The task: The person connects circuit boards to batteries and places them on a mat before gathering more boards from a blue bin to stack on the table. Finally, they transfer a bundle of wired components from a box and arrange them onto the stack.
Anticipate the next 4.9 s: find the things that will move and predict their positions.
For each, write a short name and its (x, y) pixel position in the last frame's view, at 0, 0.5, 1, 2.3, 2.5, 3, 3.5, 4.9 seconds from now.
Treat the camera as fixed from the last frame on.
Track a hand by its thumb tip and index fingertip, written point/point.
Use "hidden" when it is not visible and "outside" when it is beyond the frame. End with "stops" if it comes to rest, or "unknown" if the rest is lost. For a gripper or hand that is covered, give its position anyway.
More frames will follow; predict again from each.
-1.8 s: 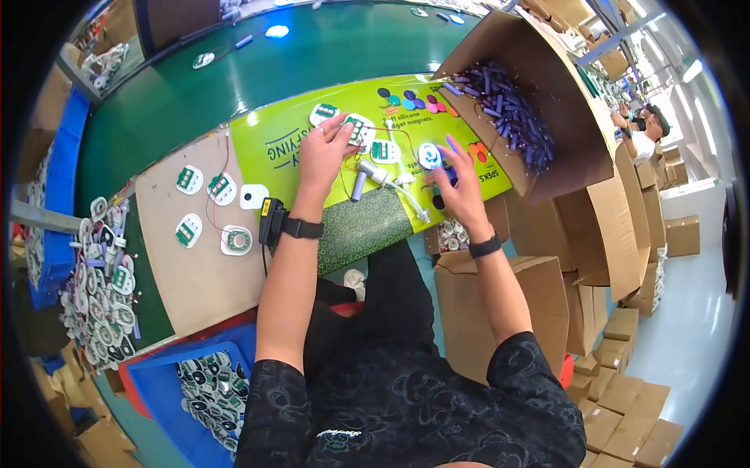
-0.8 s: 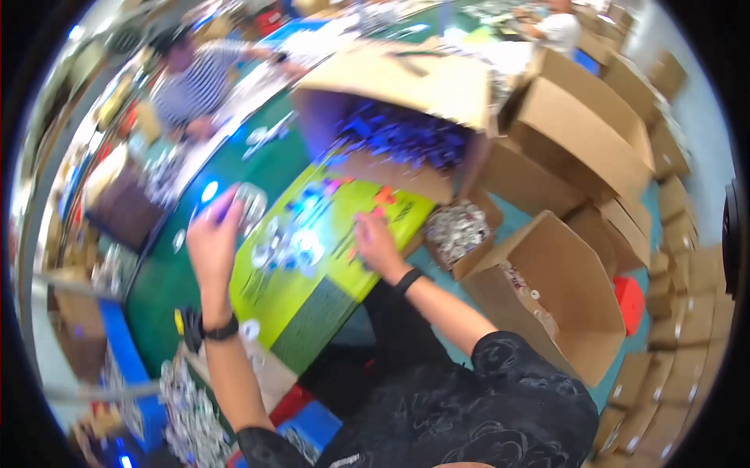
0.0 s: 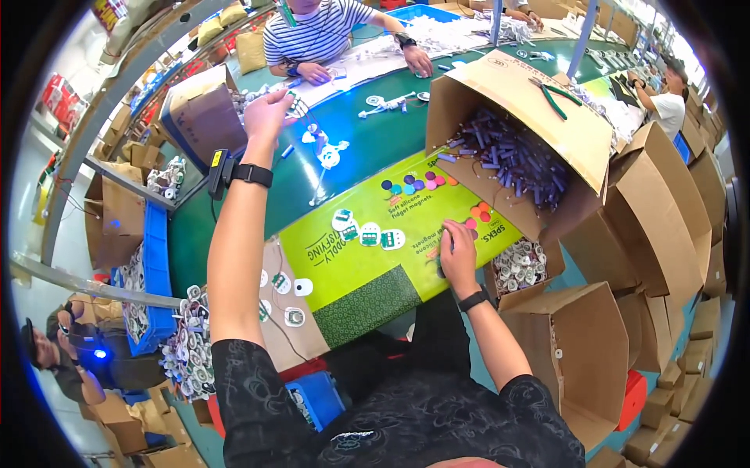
wired circuit board assembly with battery and light: (294, 105) (276, 142) (268, 166) (268, 163) (266, 162) (265, 153) (295, 180) (295, 180)
heap of purple batteries: (513, 154) (513, 154) (513, 154) (513, 154) (513, 154) (513, 154) (513, 154) (496, 150)
left hand: (292, 96)/(286, 92) (272, 136)/(267, 134) (266, 162)/(263, 160) (269, 160)/(266, 157) (268, 160)/(266, 156) (265, 151)/(262, 148) (266, 185)/(260, 180) (346, 306)/(334, 288)
right hand: (446, 234)/(447, 225) (445, 235)/(445, 227) (446, 235)/(445, 227) (447, 236)/(446, 229) (445, 236)/(444, 229) (447, 236)/(446, 229) (448, 236)/(448, 228) (541, 145)/(559, 147)

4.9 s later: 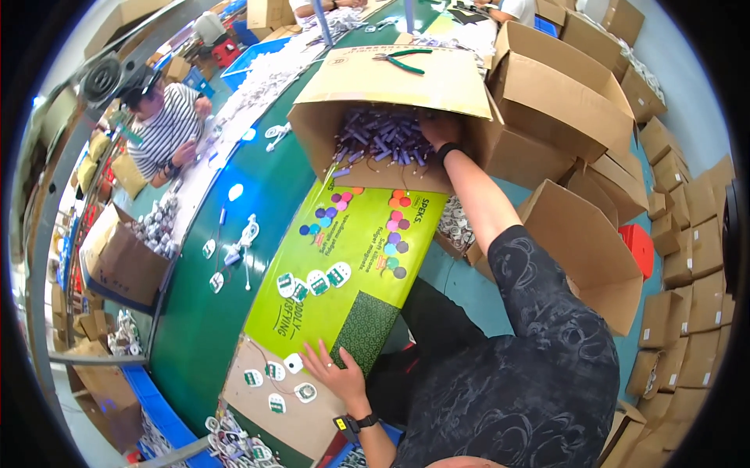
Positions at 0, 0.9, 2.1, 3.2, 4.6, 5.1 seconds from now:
white ring light module with wire: (305, 392) (305, 392) (305, 392) (305, 392) (311, 383) (349, 368)
heap of purple batteries: (384, 135) (399, 137) (386, 137) (387, 144) (370, 173) (370, 173)
right hand: (421, 106)/(438, 97) (363, 146)/(398, 137) (386, 155)/(411, 148) (356, 170)/(369, 152) (349, 305)/(340, 303) (323, 312)/(318, 318)

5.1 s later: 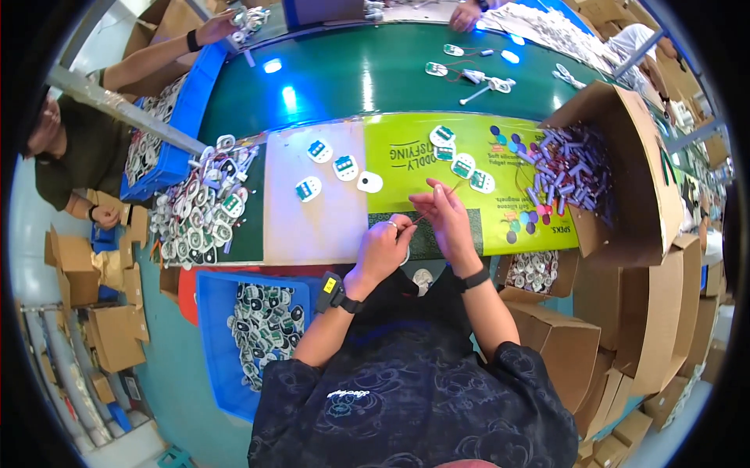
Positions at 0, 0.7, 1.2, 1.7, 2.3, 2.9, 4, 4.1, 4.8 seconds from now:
white ring light module with wire: (398, 240) (415, 244) (414, 245) (412, 245) (408, 244) (411, 247) (458, 235) (457, 234) (445, 257)
white and green circuit board: (308, 188) (310, 188) hidden hidden (427, 185) (435, 154) (436, 169) (436, 177) (437, 170)
white and green circuit board: (319, 151) (319, 151) (324, 150) (435, 146) (455, 149) stops
white and green circuit board: (345, 167) (345, 167) (348, 167) (436, 171) (453, 177) stops
left hand: (414, 230)/(407, 226) (290, 174)/(289, 163) (338, 173)/(320, 149) (433, 168)/(434, 148) (430, 198)/(428, 174) (443, 168)/(444, 139) (456, 171)/(456, 172) (451, 166)/(453, 170) (436, 162)/(455, 151)
right hand: (442, 186)/(427, 183) (474, 200)/(461, 202) (474, 203)/(461, 205) (475, 203)/(461, 205) (469, 202)/(456, 204) (472, 205)/(460, 207) (469, 178)/(479, 163) (464, 178)/(471, 166) (479, 171)/(475, 169)

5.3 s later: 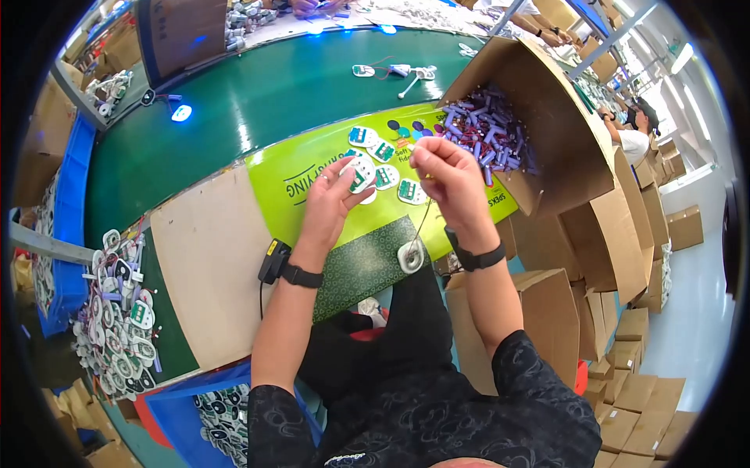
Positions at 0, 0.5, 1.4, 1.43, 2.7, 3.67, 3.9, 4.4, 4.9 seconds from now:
white ring light module with wire: (411, 256) (415, 240) stops
white and green circuit board: (357, 173) (369, 177) (370, 177) (369, 177) (367, 181) (367, 186) (363, 186) stops
left hand: (353, 174)/(351, 160) (363, 179)/(359, 160) (364, 182)/(364, 158) (363, 182)/(364, 158) (364, 179)/(365, 161) (364, 186)/(364, 167) (362, 186)/(361, 167) (357, 184)/(355, 166) (356, 183)/(354, 166)
right hand: (419, 152)/(414, 151) (387, 173)/(385, 169) (387, 177)/(386, 175) (386, 176)/(386, 175) (379, 180)/(382, 174) (377, 184)/(378, 178) (374, 185)/(374, 180) stops

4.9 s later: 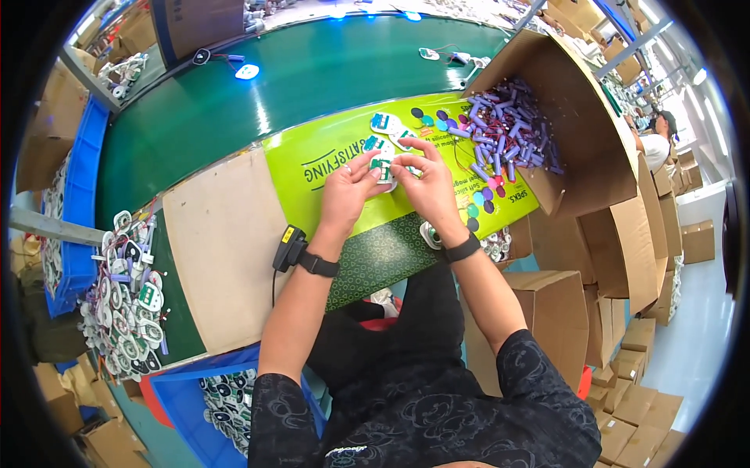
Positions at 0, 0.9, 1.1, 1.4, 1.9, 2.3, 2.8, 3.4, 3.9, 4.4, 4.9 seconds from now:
white ring light module with wire: (431, 235) (431, 234) (432, 233) (432, 234) (432, 234) (428, 235) (433, 230) (388, 256) stops
white and green circuit board: (382, 171) (380, 168) (380, 167) (380, 166) (377, 166) (376, 166) (366, 152) (345, 145) (361, 155) (387, 171) (383, 179)
purple battery with wire: hidden hidden hidden hidden hidden hidden hidden hidden hidden (432, 218) (412, 221)
left hand: (378, 170)/(377, 151) (376, 170)/(374, 151) (375, 168)/(375, 150) (375, 169)/(375, 150) (373, 167)/(374, 149) (373, 170)/(374, 151) (361, 158)/(356, 138) (332, 147)/(320, 129) (353, 155)/(347, 140) (379, 166)/(389, 166) (384, 171)/(388, 171)
right hand: (394, 170)/(393, 164) (393, 167)/(392, 161) (393, 166)/(393, 159) (392, 164)/(393, 157) (392, 162)/(393, 157) (389, 164)/(389, 158) (439, 161)/(436, 148) (449, 194)/(447, 183) (453, 176)/(452, 167) (428, 187)/(417, 182) (396, 181)/(396, 176)

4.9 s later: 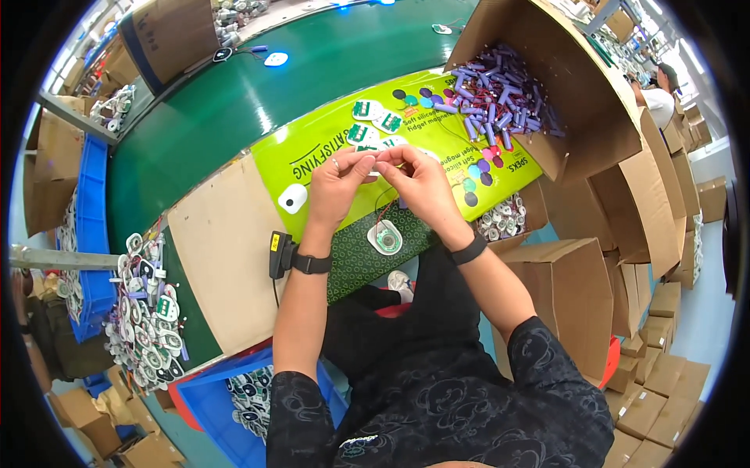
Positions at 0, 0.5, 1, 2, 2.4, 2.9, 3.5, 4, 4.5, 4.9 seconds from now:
white and green circuit board: (368, 166) (369, 166) (369, 154) (366, 154) (363, 154) (358, 152) (362, 155) (354, 147) (341, 145) (317, 133)
purple battery with wire: (402, 204) hidden hidden hidden hidden hidden hidden (402, 183) (395, 181) (361, 176)
left hand: (367, 158)/(372, 157) (367, 160)/(372, 156) (361, 156)/(365, 139) (363, 156)/(360, 138) (360, 158)/(356, 139) (356, 156)/(353, 139) (359, 157)/(355, 140) (346, 149)/(339, 134) (331, 148)/(325, 135) (306, 137)/(298, 122)
right hand: (380, 166)/(381, 160) (383, 166)/(385, 158) (389, 163)/(390, 155) (380, 161)/(378, 158) (377, 163)/(379, 161) (373, 162)/(374, 158) (374, 162)/(372, 158) (439, 157)/(434, 152) (441, 163)/(437, 157) (437, 168)/(434, 161)

